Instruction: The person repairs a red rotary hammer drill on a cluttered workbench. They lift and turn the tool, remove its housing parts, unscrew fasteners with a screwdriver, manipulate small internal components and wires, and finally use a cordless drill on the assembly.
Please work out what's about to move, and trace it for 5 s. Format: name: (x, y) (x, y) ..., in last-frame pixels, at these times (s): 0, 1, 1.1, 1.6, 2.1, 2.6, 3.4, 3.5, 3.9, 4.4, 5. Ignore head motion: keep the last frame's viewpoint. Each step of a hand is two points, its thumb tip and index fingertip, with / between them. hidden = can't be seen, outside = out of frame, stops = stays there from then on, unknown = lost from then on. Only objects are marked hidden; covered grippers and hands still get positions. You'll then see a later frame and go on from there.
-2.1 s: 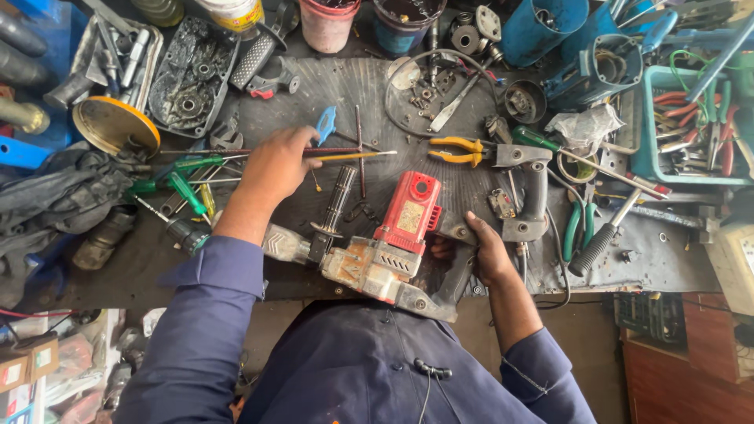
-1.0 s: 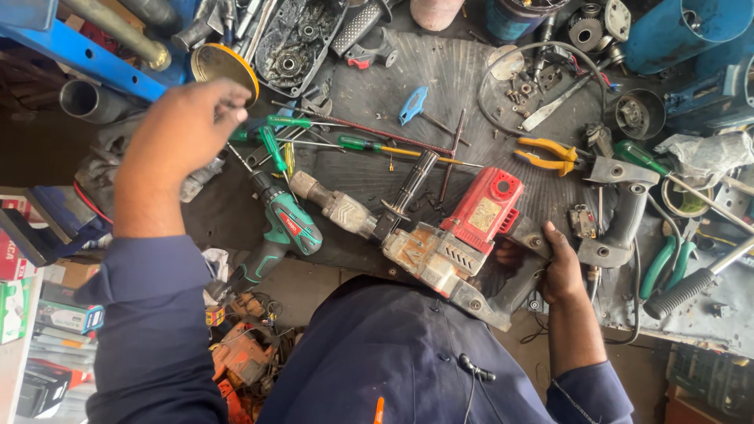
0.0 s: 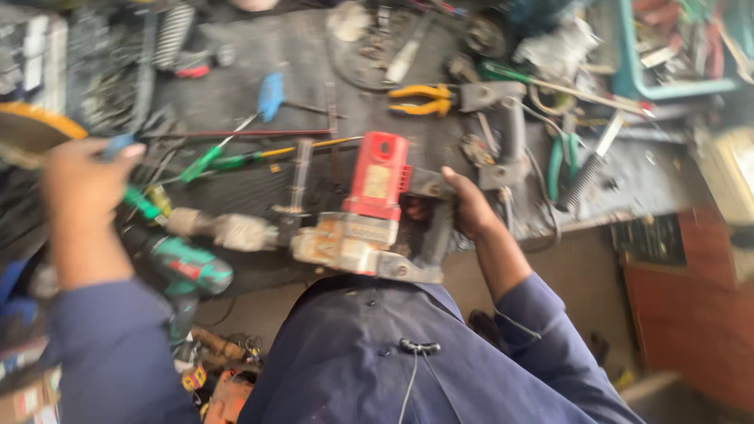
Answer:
red rotary hammer drill: (363, 226) (367, 195) (376, 209) (351, 196) (362, 203) (372, 210) (367, 248) (359, 254) (364, 230) (352, 181) (366, 224)
blue T-handle hex key: (118, 146) (457, 169) (459, 181) (471, 154) (464, 168) (456, 183) (458, 185) (466, 175) (446, 186) (459, 181) (439, 178)
left hand: (142, 145)/(116, 144) (449, 178)/(462, 158) (445, 182)/(463, 168) (480, 178)/(460, 164) unknown
right hand: (447, 170)/(417, 193) (425, 176)/(406, 193) (425, 174)/(405, 192) (421, 182)/(409, 180) (439, 163)/(415, 179) (416, 176)/(404, 183) (424, 175)/(405, 195) (425, 175)/(407, 194) (423, 176)/(403, 191) stops

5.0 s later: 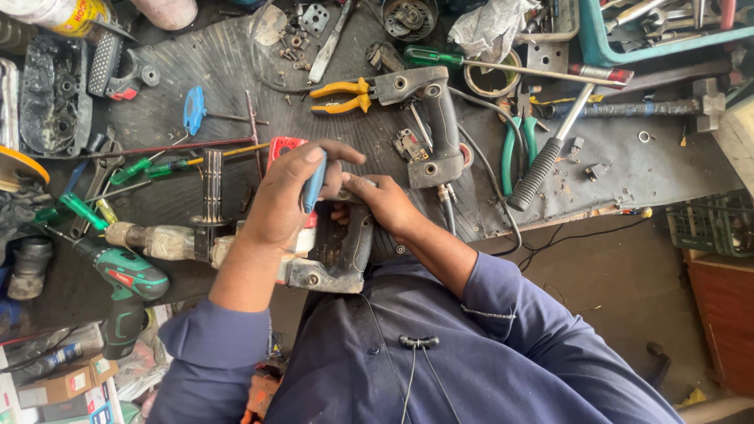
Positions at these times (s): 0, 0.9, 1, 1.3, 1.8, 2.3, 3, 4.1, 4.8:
red rotary hammer drill: (295, 230) (293, 235) (283, 244) (299, 234) (265, 228) (281, 229) stops
blue T-handle hex key: (313, 183) (317, 188) (325, 178) (318, 176) (330, 173) (342, 171) hidden hidden hidden
green cordless drill: (127, 278) (127, 278) (127, 278) (127, 278) (127, 278) (127, 278) (127, 278) (149, 401) (177, 389)
left hand: (316, 154)/(353, 159) (320, 162)/(349, 145) (347, 197)/(346, 141) (299, 192)/(298, 178) (353, 189)/(347, 145) (358, 187)/(360, 144) (161, 258)/(87, 225) outside/(156, 355) (190, 421)/(182, 346)
right hand: (350, 176)/(336, 194) (350, 174)/(336, 192) (349, 173)/(336, 192) (347, 174)/(335, 195) (354, 179)/(342, 183) (357, 180)/(346, 180) (371, 197)/(363, 185) (314, 292)/(318, 283) (315, 301)/(315, 271)

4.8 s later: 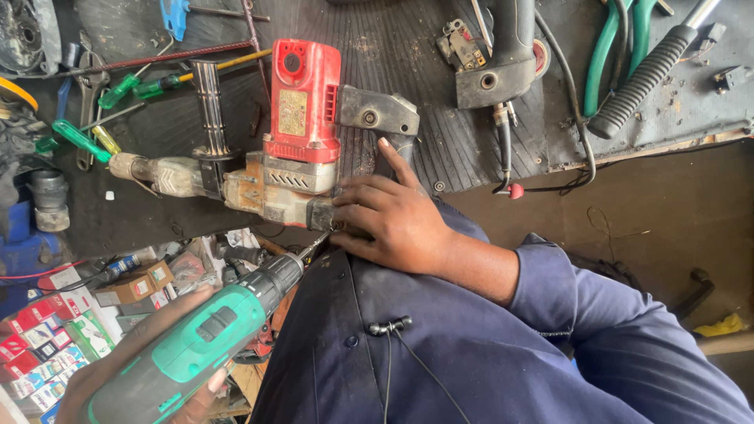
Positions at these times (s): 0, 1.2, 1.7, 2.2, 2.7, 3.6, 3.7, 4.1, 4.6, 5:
red rotary hammer drill: (297, 167) (294, 167) (295, 164) (294, 162) (173, 179) (180, 85) (188, 69) (220, 73) (307, 156) (314, 158)
green cordless drill: (200, 342) (144, 327) (122, 222) (129, 222) stops
green screwdriver with yellow shaft: (191, 75) (191, 75) (191, 75) (191, 75) (191, 75) (191, 75) (191, 75) (191, 75) (191, 75) (239, 59)
long red T-handle wrench: (153, 59) (153, 59) (153, 59) (153, 59) (153, 59) (153, 59) (153, 59) (153, 59) (153, 59) (129, 62)
small black plastic part: hidden hidden (255, 118) (255, 118) (265, 131) (282, 152) (283, 154) (209, 188) (149, 165) hidden
left hand: (220, 367)/(202, 293) (196, 360)/(165, 280) (165, 240)/(92, 228) (173, 244)/(98, 224) (169, 243)/(98, 220) (286, 162)/(252, 136) (284, 155)/(261, 142) (199, 188)/(193, 184) (130, 176)/(114, 164) (229, 80)/(215, 36)
right hand: (342, 244)/(340, 211) (381, 245)/(347, 197) (401, 195)/(355, 182) (393, 220)/(361, 189) (218, 229)/(256, 164) (256, 27)/(271, 37) outside/(283, 14) outside/(319, 21) (418, 166)/(383, 170) (422, 176)/(383, 173)

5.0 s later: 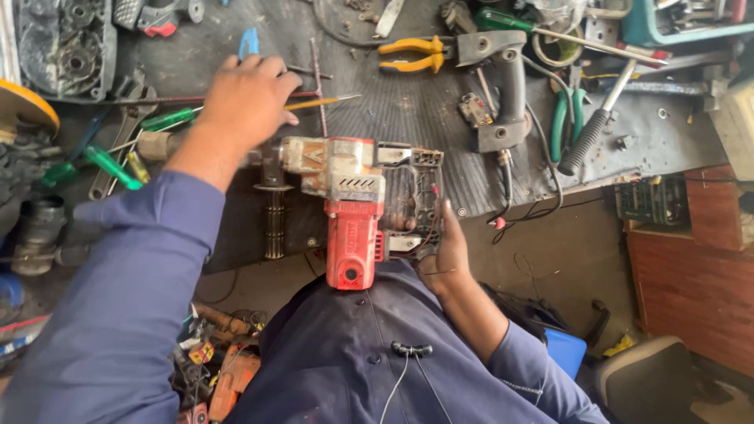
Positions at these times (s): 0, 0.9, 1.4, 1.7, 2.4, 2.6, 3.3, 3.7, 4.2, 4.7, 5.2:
red rotary hammer drill: (353, 191) (358, 178) (346, 161) (343, 164) (356, 170) (358, 176) (358, 163) (350, 163) stops
green screwdriver with yellow shaft: (300, 106) (275, 67) (275, 67) (275, 67) (275, 67) (275, 67) (275, 67) hidden hidden hidden hidden
long red T-handle wrench: (188, 99) (222, 63) (222, 63) (222, 63) (222, 63) (222, 63) (222, 63) hidden hidden hidden hidden
left hand: (294, 121)/(293, 85) (379, 212)/(352, 153) (397, 211)/(387, 173) (439, 242)/(423, 201) (419, 279)/(426, 257) (397, 278)/(407, 265) (450, 202)/(440, 194) (421, 243)/(408, 228) (429, 246)/(420, 214) (413, 249)/(398, 228) (424, 249)/(406, 222)
right hand: (447, 204)/(411, 204) (447, 182)/(411, 195) (440, 182)/(411, 194) (442, 211)/(427, 205) (452, 235)/(454, 220) (486, 215)/(496, 199) (446, 231)/(433, 205) (442, 182)/(434, 183) (452, 197)/(452, 189) (461, 211)/(461, 204) (438, 184)/(436, 175)

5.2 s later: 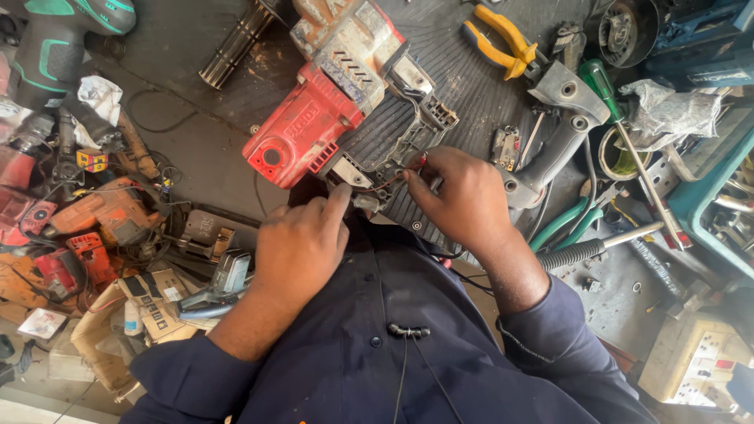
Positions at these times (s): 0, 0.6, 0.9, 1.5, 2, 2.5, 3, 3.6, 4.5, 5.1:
grey handle cover: (556, 144) (556, 144) (556, 144) (556, 144) (556, 144) (556, 144) (556, 144) (556, 144) (556, 144) (569, 157)
left hand: (344, 227)/(349, 187) (361, 228)/(363, 197) (353, 225)/(359, 193) (355, 230)/(362, 192) (358, 233)/(367, 192) (303, 217)/(331, 189) (361, 217)/(364, 196) (324, 212)/(330, 178) (353, 233)/(366, 192) (474, 234)/(486, 201)
right hand: (408, 178)/(414, 170) (401, 168)/(413, 158) (401, 166)/(414, 150) (399, 205)/(401, 187) (385, 212)/(392, 172) (383, 228)/(391, 168) (373, 247)/(380, 212) (416, 223)/(397, 202) (427, 187)/(396, 169) (516, 227)/(539, 187)

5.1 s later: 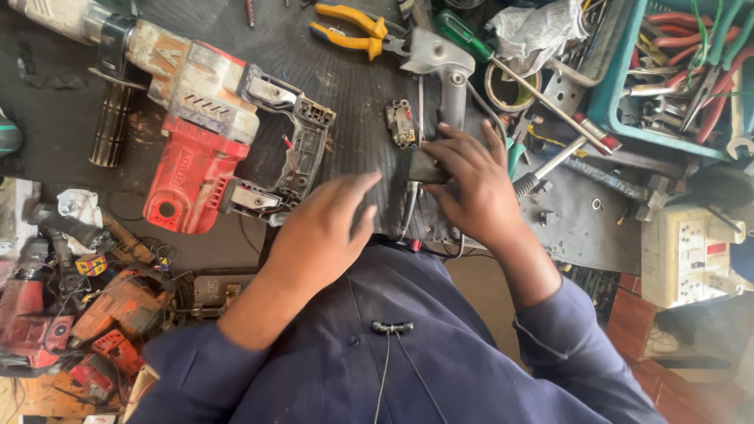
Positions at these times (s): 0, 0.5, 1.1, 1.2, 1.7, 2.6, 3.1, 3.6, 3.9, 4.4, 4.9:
grey handle cover: (451, 106) (546, 118) (539, 106) stops
trigger switch with power cord: (401, 122) (402, 123) (411, 159) (410, 162) (334, 146) (288, 177) (279, 194) (280, 186) (273, 189) (282, 197) (303, 151)
left hand: (372, 211)/(367, 176) (413, 202)/(394, 190) (387, 240)/(392, 200) (367, 252)/(369, 214) (301, 261)/(263, 233) (298, 242)/(282, 196) (285, 245)/(275, 203) (293, 233)/(276, 203) (291, 229)/(275, 210) (291, 232)/(294, 239) (286, 233)/(288, 240)
right hand: (431, 190)/(430, 145) (508, 195)/(509, 152) (427, 162)/(405, 158) (406, 172)/(397, 166) (326, 160)/(325, 122) (314, 194)/(300, 189) (301, 183)/(287, 183) (299, 187)/(284, 176) (305, 183)/(277, 183) (304, 182)/(279, 181) (324, 173)/(295, 160)

